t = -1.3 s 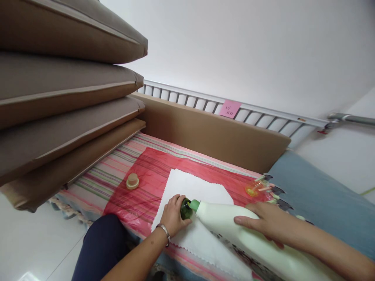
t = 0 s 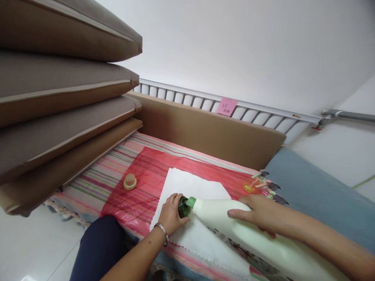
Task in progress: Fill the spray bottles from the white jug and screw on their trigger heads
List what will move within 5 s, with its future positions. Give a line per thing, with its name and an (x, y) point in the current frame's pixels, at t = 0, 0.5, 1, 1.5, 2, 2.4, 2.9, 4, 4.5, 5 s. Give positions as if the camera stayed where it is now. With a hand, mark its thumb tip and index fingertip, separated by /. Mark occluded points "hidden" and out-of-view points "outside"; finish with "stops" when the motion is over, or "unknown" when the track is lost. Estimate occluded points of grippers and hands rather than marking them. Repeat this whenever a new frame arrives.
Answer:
white detergent jug: (252, 234) (252, 235) (252, 235) (253, 236) (253, 237) (253, 237) (253, 237) (253, 238) (249, 227) (222, 177)
dark green bottle: (183, 208) (183, 207) (183, 207) (183, 207) (183, 207) (183, 207) (183, 207) (184, 207) (181, 205) (177, 202)
left hand: (187, 220)/(184, 195) (187, 219)/(183, 195) (187, 219)/(183, 195) (187, 219)/(183, 195) (187, 219)/(183, 195) (187, 218)/(184, 195) (187, 218)/(184, 195) (187, 218)/(184, 195) (184, 215)/(180, 194) (180, 206)/(173, 187)
right hand: (229, 210)/(241, 217) (230, 210)/(241, 217) (230, 211)/(241, 217) (230, 210)/(241, 216) (230, 211)/(242, 217) (230, 211)/(240, 215) (230, 211)/(241, 215) (230, 211)/(240, 216) (253, 201)/(267, 219) (239, 176)/(238, 184)

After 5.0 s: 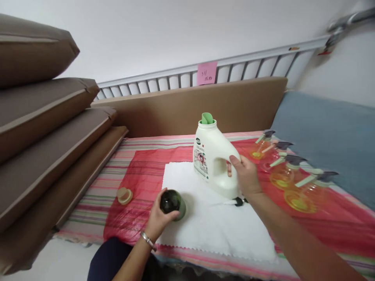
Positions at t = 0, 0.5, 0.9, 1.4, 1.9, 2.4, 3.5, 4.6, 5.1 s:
dark green bottle: (173, 205) (172, 200) (183, 210) stops
black pump head with tube: (238, 202) (238, 202) (238, 202) (239, 200) (246, 206) (225, 193) (182, 197) (185, 199) (185, 201)
left hand: (177, 209)/(166, 189) (173, 205)/(162, 184) (189, 217)/(178, 194) (186, 213)/(176, 194) (189, 216)/(179, 195) (191, 223)/(182, 197) (192, 223)/(181, 197) (191, 222)/(181, 197) (190, 220)/(181, 197)
right hand: (230, 155)/(233, 164) (223, 163)/(224, 170) (250, 191)/(249, 188) (233, 200)/(236, 197) (244, 208)/(243, 198) (227, 197)/(222, 186) (195, 200)/(192, 191) (184, 207)/(183, 194) (183, 208)/(183, 197)

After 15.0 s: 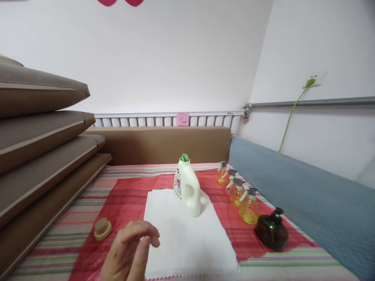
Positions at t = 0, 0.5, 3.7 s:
white detergent jug: (187, 187) (187, 187) (172, 208)
left hand: (146, 235)/(149, 230) (156, 227)/(149, 203) (145, 220)/(143, 207)

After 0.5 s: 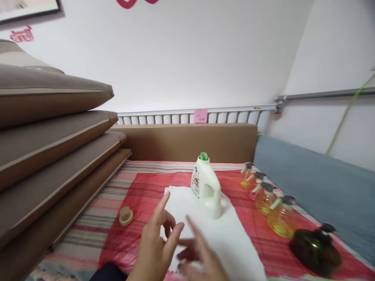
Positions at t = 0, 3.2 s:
white detergent jug: (206, 187) (190, 206)
left hand: (178, 223)/(170, 198) (164, 214)/(161, 202)

